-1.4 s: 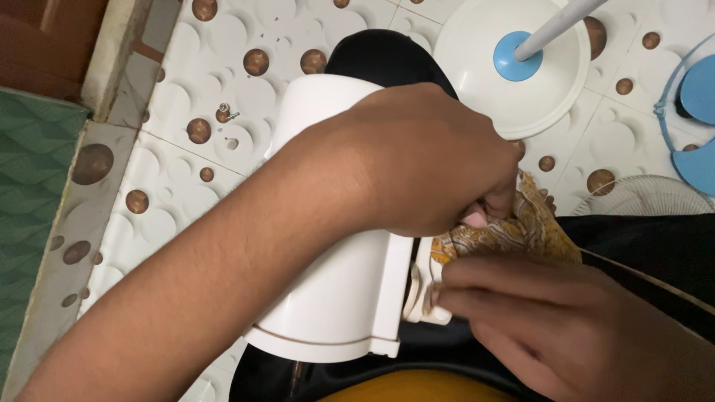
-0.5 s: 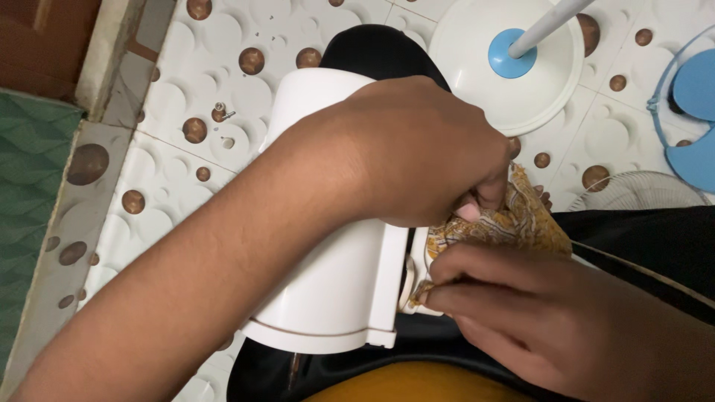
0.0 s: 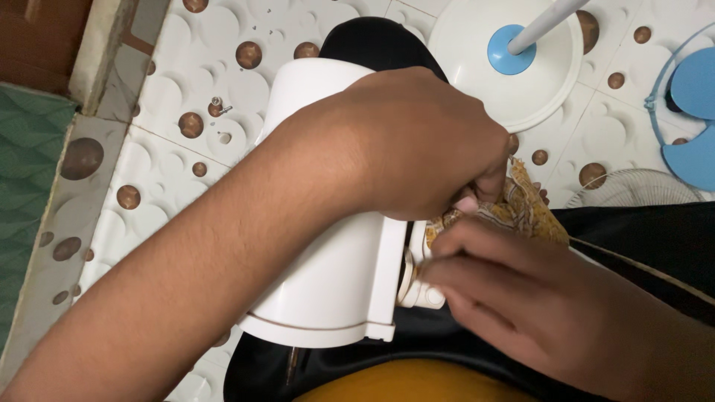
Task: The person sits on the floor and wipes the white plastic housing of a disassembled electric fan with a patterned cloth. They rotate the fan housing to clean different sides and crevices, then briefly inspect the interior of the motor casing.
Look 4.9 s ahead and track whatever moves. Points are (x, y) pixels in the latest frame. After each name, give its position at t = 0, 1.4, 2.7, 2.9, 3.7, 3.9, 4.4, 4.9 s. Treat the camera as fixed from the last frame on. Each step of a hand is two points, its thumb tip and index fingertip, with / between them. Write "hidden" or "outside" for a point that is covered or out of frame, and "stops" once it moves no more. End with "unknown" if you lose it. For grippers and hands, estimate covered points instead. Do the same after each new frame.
right hand: (452, 340)/(425, 295) (445, 326)/(430, 297) (450, 330)/(439, 306) (453, 341)/(440, 312) (452, 338)/(438, 303) (452, 350)/(436, 312) (452, 336)/(433, 304) (447, 329)/(439, 308)

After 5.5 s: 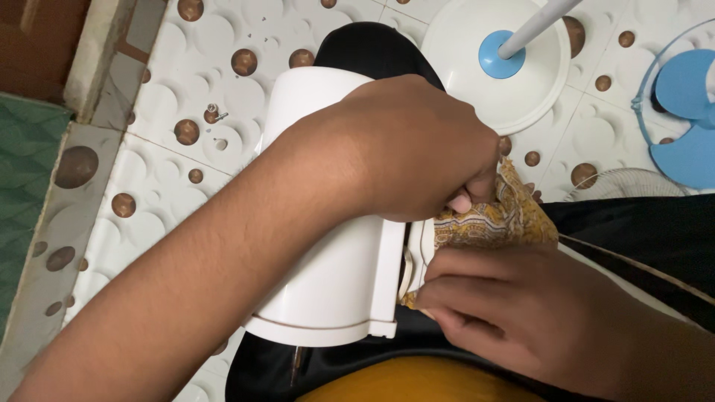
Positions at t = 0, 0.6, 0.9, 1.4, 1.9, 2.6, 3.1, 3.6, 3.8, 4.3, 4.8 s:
right hand: (442, 326)/(442, 310) (442, 325)/(434, 310) (443, 317)/(436, 303) (443, 323)/(437, 304) (441, 329)/(429, 308) (441, 324)/(436, 308) (443, 317)/(430, 297) (443, 325)/(433, 306) (442, 315)/(430, 298) (440, 319)/(433, 307) (439, 319)/(428, 300)

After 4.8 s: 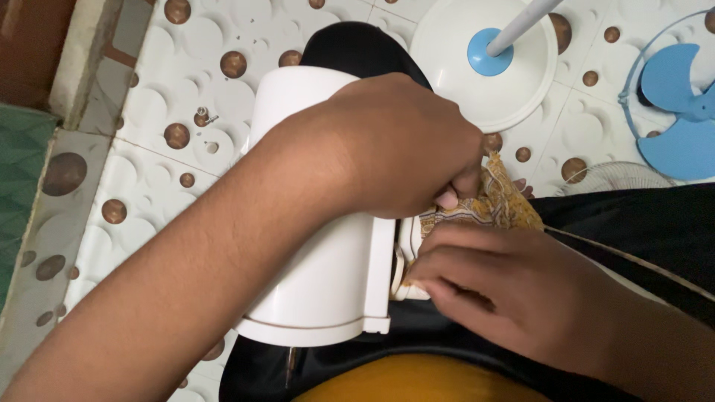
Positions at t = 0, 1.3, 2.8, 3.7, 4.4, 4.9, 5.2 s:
yellow patterned cloth: (492, 210) (491, 216) (491, 208) (441, 213) (498, 189) (487, 197) (496, 192)
white plastic fan motor housing: (325, 241) (326, 249) (324, 240) (324, 236) (344, 237) (353, 229) (368, 220)
left hand: (425, 191)/(445, 197) (420, 187)/(451, 190) (422, 188)/(447, 197) (473, 148)/(509, 128) (498, 94)/(552, 86) (492, 71)/(540, 65) (499, 73)/(541, 73)
right hand: (430, 316)/(420, 298) (433, 323)/(425, 303) (435, 313)/(422, 296) (443, 251)/(442, 234) (430, 276)/(418, 252) (433, 290)/(428, 268) (440, 290)/(433, 263)

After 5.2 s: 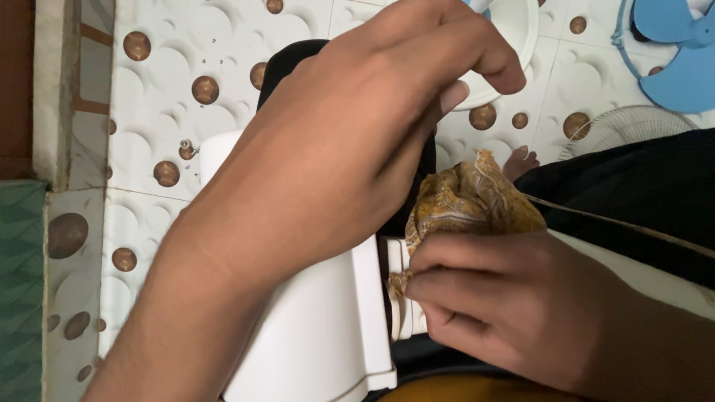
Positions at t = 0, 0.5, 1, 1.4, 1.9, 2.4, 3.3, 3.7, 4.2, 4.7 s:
yellow patterned cloth: (469, 205) (464, 198) (457, 204) (455, 203) (462, 203) (452, 188) (452, 188) (452, 186) (437, 235) (444, 264)
white plastic fan motor housing: (311, 288) (300, 277) (288, 280) (282, 274) (290, 270) (278, 284) (272, 289) (274, 288) stops
left hand: (438, 88)/(488, 81) (448, 87)/(490, 76) (453, 85)/(498, 65) (431, 86)/(481, 65) (421, 100)/(475, 82) (427, 105)/(482, 89) (430, 106)/(472, 98) (425, 108)/(473, 98) (420, 112)/(472, 101) (419, 106)/(474, 100)
right hand: (422, 326)/(410, 297) (430, 330)/(409, 291) (422, 327)/(402, 289) (447, 330)/(408, 288) (436, 318)/(414, 280) (413, 298)/(402, 270) (408, 285)/(388, 258) (410, 272)/(388, 253) (412, 275)/(388, 238) (399, 300)/(384, 255)

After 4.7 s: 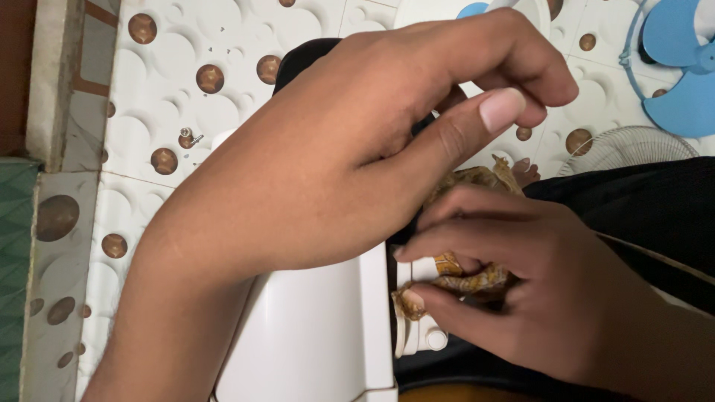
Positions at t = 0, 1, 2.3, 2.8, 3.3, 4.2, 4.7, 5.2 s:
yellow patterned cloth: (464, 274) (457, 296) stops
left hand: (475, 116)/(524, 112) (483, 119)/(534, 110) (490, 116)/(537, 109) (487, 113)/(527, 114) (484, 118)/(530, 110) (480, 121)/(530, 119) (481, 117)/(537, 129) (481, 121)/(533, 127)
right hand: (418, 309)/(402, 263) (415, 271)/(437, 293) (420, 266)/(400, 268) (417, 268)/(402, 274) (419, 269)/(394, 265) (419, 270)/(402, 269) (413, 268)/(399, 267) (416, 270)/(392, 267)

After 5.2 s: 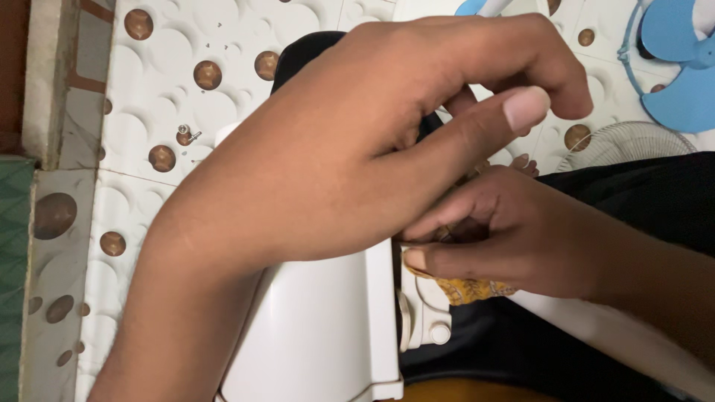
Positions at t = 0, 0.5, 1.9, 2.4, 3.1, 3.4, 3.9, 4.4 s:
right hand: (422, 262)/(397, 260) (422, 259)/(400, 259) (419, 257)/(414, 251) (418, 257)/(425, 253) (424, 261)/(436, 249) (424, 259)/(439, 255) (419, 263)/(442, 251) (420, 262)/(436, 250)

